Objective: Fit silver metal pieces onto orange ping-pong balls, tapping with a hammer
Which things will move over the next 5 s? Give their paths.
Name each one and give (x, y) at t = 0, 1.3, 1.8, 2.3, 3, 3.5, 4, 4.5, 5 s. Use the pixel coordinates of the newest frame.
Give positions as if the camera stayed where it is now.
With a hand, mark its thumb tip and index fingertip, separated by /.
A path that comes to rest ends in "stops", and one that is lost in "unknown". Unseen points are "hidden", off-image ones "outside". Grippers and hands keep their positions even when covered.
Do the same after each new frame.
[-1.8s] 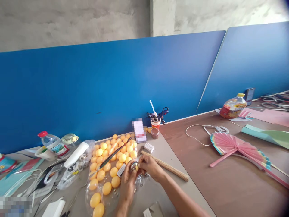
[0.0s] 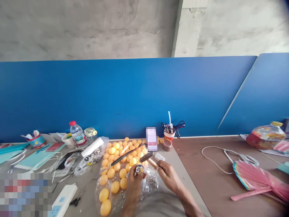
orange ping-pong ball with silver studs: (140, 170) hidden (137, 170) (136, 170) (135, 171) (134, 170) stops
right hand: (157, 168)/(160, 174) (154, 169)/(158, 177) (154, 169)/(159, 175) (154, 167)/(159, 175) (155, 168)/(159, 176) (155, 168)/(158, 175) (154, 169)/(157, 176) (154, 167)/(157, 175) (160, 161)/(161, 167)

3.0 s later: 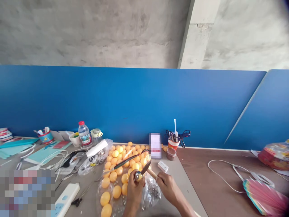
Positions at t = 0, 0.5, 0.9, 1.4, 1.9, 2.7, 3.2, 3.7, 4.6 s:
orange ping-pong ball with silver studs: (138, 177) (137, 176) (137, 175) (137, 173) (137, 173) (139, 175) (140, 175) (141, 177) (145, 178)
hammer with wooden handle: (167, 187) (168, 185) (166, 188) (168, 185) (174, 183) (179, 190) stops
right hand: (158, 176)/(162, 184) (158, 176)/(162, 183) (157, 176)/(160, 184) (157, 174)/(160, 183) (164, 169)/(164, 175) (167, 175)/(164, 173) (159, 191)/(153, 192) (157, 181)/(155, 180) (152, 177)/(153, 176)

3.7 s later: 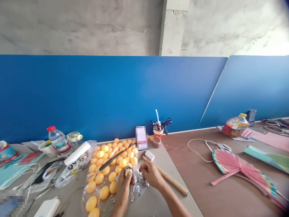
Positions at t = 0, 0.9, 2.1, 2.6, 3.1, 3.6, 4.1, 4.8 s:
orange ping-pong ball with silver studs: (128, 172) (132, 172) (133, 172) (133, 172) (134, 173) (134, 174) (133, 171) (132, 171)
left hand: (131, 170)/(131, 172) (131, 171)/(131, 162) (131, 171)/(132, 166) unknown
right hand: (144, 171)/(142, 171) (139, 170)/(139, 169) (136, 174)/(137, 175) (136, 174)/(138, 175) (136, 173)/(140, 174) (136, 174)/(139, 174) (145, 176)/(143, 174) (144, 174)/(144, 172)

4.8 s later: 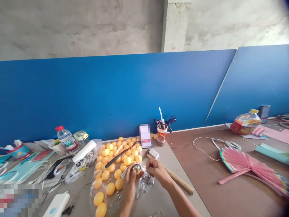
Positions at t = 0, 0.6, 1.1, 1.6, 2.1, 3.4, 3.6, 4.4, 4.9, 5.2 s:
left hand: (134, 168)/(134, 163) (135, 169)/(136, 163) (139, 171)/(137, 165) (140, 171)/(138, 165) (140, 172)/(138, 165) (137, 169)/(135, 166) (136, 168)/(132, 162) (139, 170)/(135, 164) stops
right hand: (148, 171)/(149, 170) (144, 167)/(142, 167) (142, 169)/(144, 169) (142, 171)/(143, 172) (141, 172)/(145, 172) (150, 175)/(147, 177) (150, 174)/(146, 173) (149, 174)/(144, 174) (148, 173)/(146, 173) (144, 166)/(147, 166)

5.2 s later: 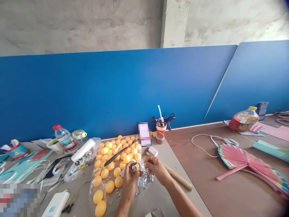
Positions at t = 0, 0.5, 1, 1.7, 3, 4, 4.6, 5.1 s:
right hand: (144, 164)/(147, 164) (143, 167)/(143, 165) (142, 168)/(144, 168) (143, 168)/(145, 169) (150, 179)/(147, 176) (143, 167)/(144, 168) (142, 168)/(143, 167) (141, 169)/(142, 169)

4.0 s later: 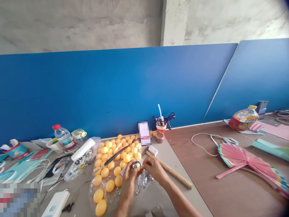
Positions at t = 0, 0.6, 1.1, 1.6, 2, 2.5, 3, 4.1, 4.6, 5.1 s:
left hand: (136, 166)/(135, 161) (137, 168)/(137, 162) (139, 169)/(137, 162) (139, 169)/(138, 162) (139, 170)/(138, 162) (139, 169)/(138, 162) (140, 170)/(140, 164) (142, 171)/(140, 165) (140, 169)/(139, 163) (137, 166)/(136, 161)
right hand: (143, 166)/(144, 167) (142, 167)/(143, 166) (141, 168)/(142, 168) (141, 167)/(144, 170) (142, 168)/(144, 169) (142, 168)/(144, 169) (143, 169)/(146, 170) (147, 171)/(148, 173) (148, 167)/(148, 168) (148, 172)/(145, 174)

